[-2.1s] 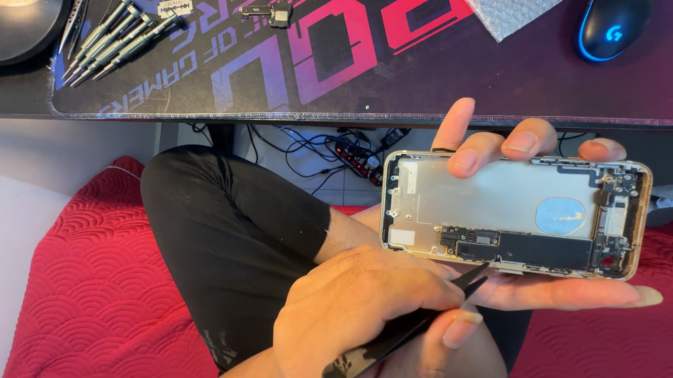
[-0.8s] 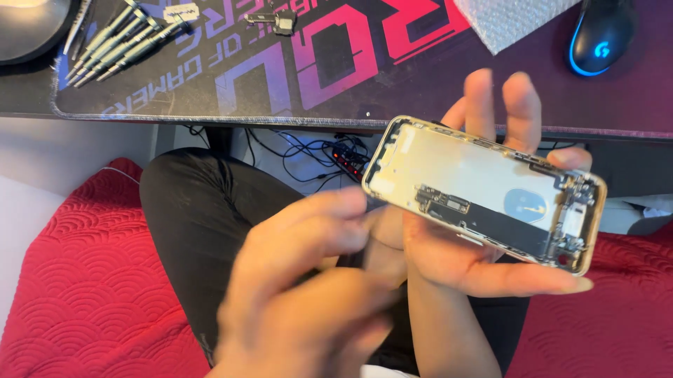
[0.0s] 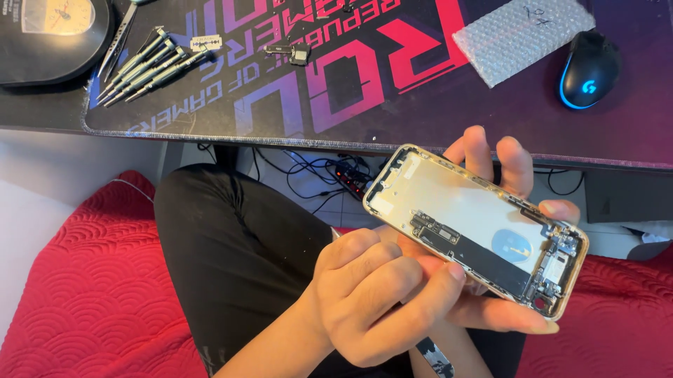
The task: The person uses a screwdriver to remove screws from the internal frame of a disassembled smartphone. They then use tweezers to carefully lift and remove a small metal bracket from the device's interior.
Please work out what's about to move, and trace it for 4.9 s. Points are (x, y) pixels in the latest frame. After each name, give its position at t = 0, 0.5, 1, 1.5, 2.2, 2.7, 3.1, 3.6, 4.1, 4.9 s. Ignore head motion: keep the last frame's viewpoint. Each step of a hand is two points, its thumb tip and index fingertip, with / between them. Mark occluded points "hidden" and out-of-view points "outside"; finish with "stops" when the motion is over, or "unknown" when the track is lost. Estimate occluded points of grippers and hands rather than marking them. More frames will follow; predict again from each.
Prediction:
open gold smartphone housing: (475, 231) (495, 206) (584, 183) (502, 171) (467, 199) (461, 201) (453, 201) (456, 198) (454, 194) (450, 195)
black tweezers: (405, 320) (435, 282) hidden hidden (385, 313) (378, 289) (387, 278) (392, 280) (394, 280) (395, 272)
small metal SIM tray: (481, 253) (490, 248) (448, 119) (421, 38) stops
left hand: (531, 322)/(452, 267) (486, 251)/(479, 249) (404, 37)/(402, 50) (403, 57)/(409, 47) (426, 261)/(426, 252) (424, 254)/(417, 255) (415, 253)/(409, 249) (415, 250)/(409, 243) (417, 246)/(409, 249) (409, 258)/(407, 242)
right hand: (550, 326)/(546, 217) (577, 280)/(566, 187) outside/(633, 132) (614, 180)/(521, 97) (571, 233)/(509, 128) (562, 243)/(497, 134) (551, 232)/(478, 132) (554, 226)/(477, 130) (550, 211)/(470, 126) (541, 211)/(461, 125)

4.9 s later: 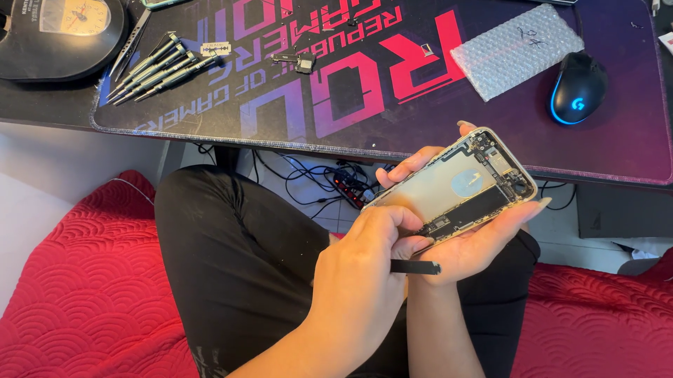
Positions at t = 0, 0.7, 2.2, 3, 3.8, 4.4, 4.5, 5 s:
open gold smartphone housing: (452, 192) (465, 193) (447, 193) (443, 193) (444, 185) (482, 162) (479, 161) (475, 167)
black tweezers: (397, 267) (394, 262) (389, 264) (387, 260) (385, 264) (131, 31) (141, 43) (122, 45)
left hand: (411, 254)/(410, 238) (411, 259)/(406, 235) (425, 253)/(413, 241) (424, 248)/(413, 236) (424, 244)/(410, 233) (135, 46)/(132, 37) (143, 44)/(133, 40) (196, 79)/(184, 70)
right hand: (537, 206)/(463, 128) (549, 205)/(478, 128) (527, 205)/(452, 130) (520, 203)/(445, 129) (522, 184)/(450, 120) (545, 167)/(496, 117) stops

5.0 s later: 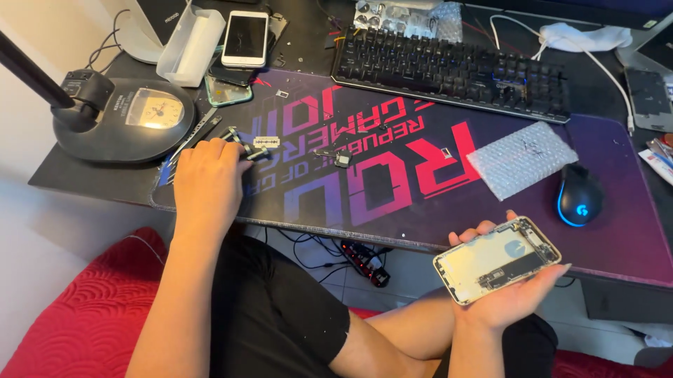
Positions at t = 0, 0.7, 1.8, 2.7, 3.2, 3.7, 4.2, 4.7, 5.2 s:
open gold smartphone housing: (497, 260) (503, 257) (499, 258) (467, 290) (459, 297) (473, 301) (481, 304) (480, 304) (473, 302)
gray-green precision screwdriver: (248, 159) (248, 159) (275, 187) (395, 273) (417, 298) (467, 363) (468, 356) (468, 360) (485, 358)
gray-green precision screwdriver: (237, 175) (257, 189) (196, 144) stops
left hand: (245, 162)/(236, 155) (247, 185)/(251, 177) (274, 178)/(272, 177) (413, 281)/(358, 216) (438, 312)/(380, 251) (517, 331)/(522, 371) (493, 367)/(509, 362) (506, 331)/(523, 362) (537, 326)/(575, 377)
right hand: (564, 269)/(512, 216) (563, 272)/(511, 215) (564, 266)/(506, 215) (524, 252)/(448, 223) (523, 256)/(434, 225) (541, 263)/(438, 228) (550, 267)/(450, 229) (551, 266)/(449, 228) (540, 259)/(453, 227)

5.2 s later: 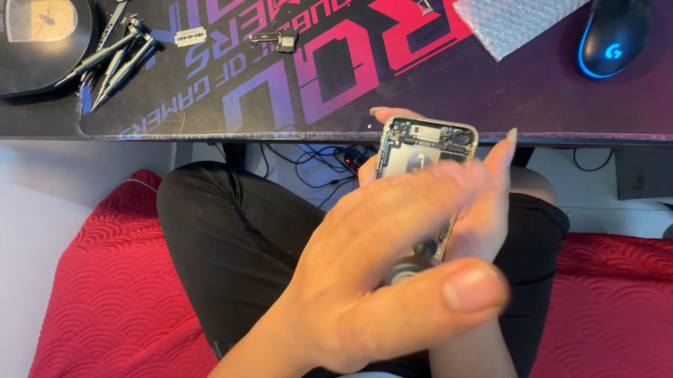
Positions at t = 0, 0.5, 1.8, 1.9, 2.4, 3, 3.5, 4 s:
open gold smartphone housing: (419, 194) (420, 191) (416, 188) (416, 187) (415, 186) (476, 160) (468, 158) (465, 159)
gray-green precision screwdriver: (419, 257) (429, 235) (383, 194) (383, 187) (375, 185) (353, 42) (352, 62) (438, 231)
left hand: (498, 213)/(487, 276) (497, 150)/(497, 240) (417, 205)/(360, 149) (416, 201)/(360, 140) (409, 199)/(339, 156) (362, 35)/(372, 27) (342, 65)/(353, 43) (426, 220)/(428, 169)
right hand: (505, 122)/(393, 102) (491, 121)/(395, 112) (496, 121)/(387, 97) (496, 120)/(388, 95) (493, 117)/(384, 94) (569, 113)/(464, 81) (559, 109)/(454, 81) (573, 155)/(494, 69)

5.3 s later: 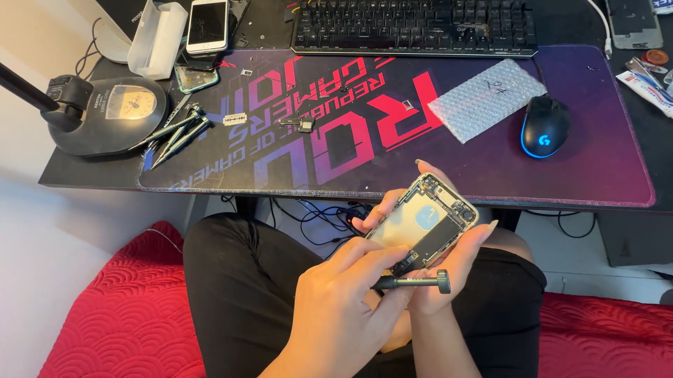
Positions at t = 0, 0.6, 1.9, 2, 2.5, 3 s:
gray-green precision screwdriver: (400, 281) (406, 283) (408, 274) (411, 278) (417, 285) (418, 285)
left hand: (409, 280)/(403, 255) (407, 276)/(404, 254) (420, 277)/(406, 235) (414, 282)/(409, 244) (420, 265)/(408, 251) (418, 268)/(410, 246)
right hand: (487, 226)/(422, 166) (490, 221)/(424, 166) (483, 215)/(410, 167) stops

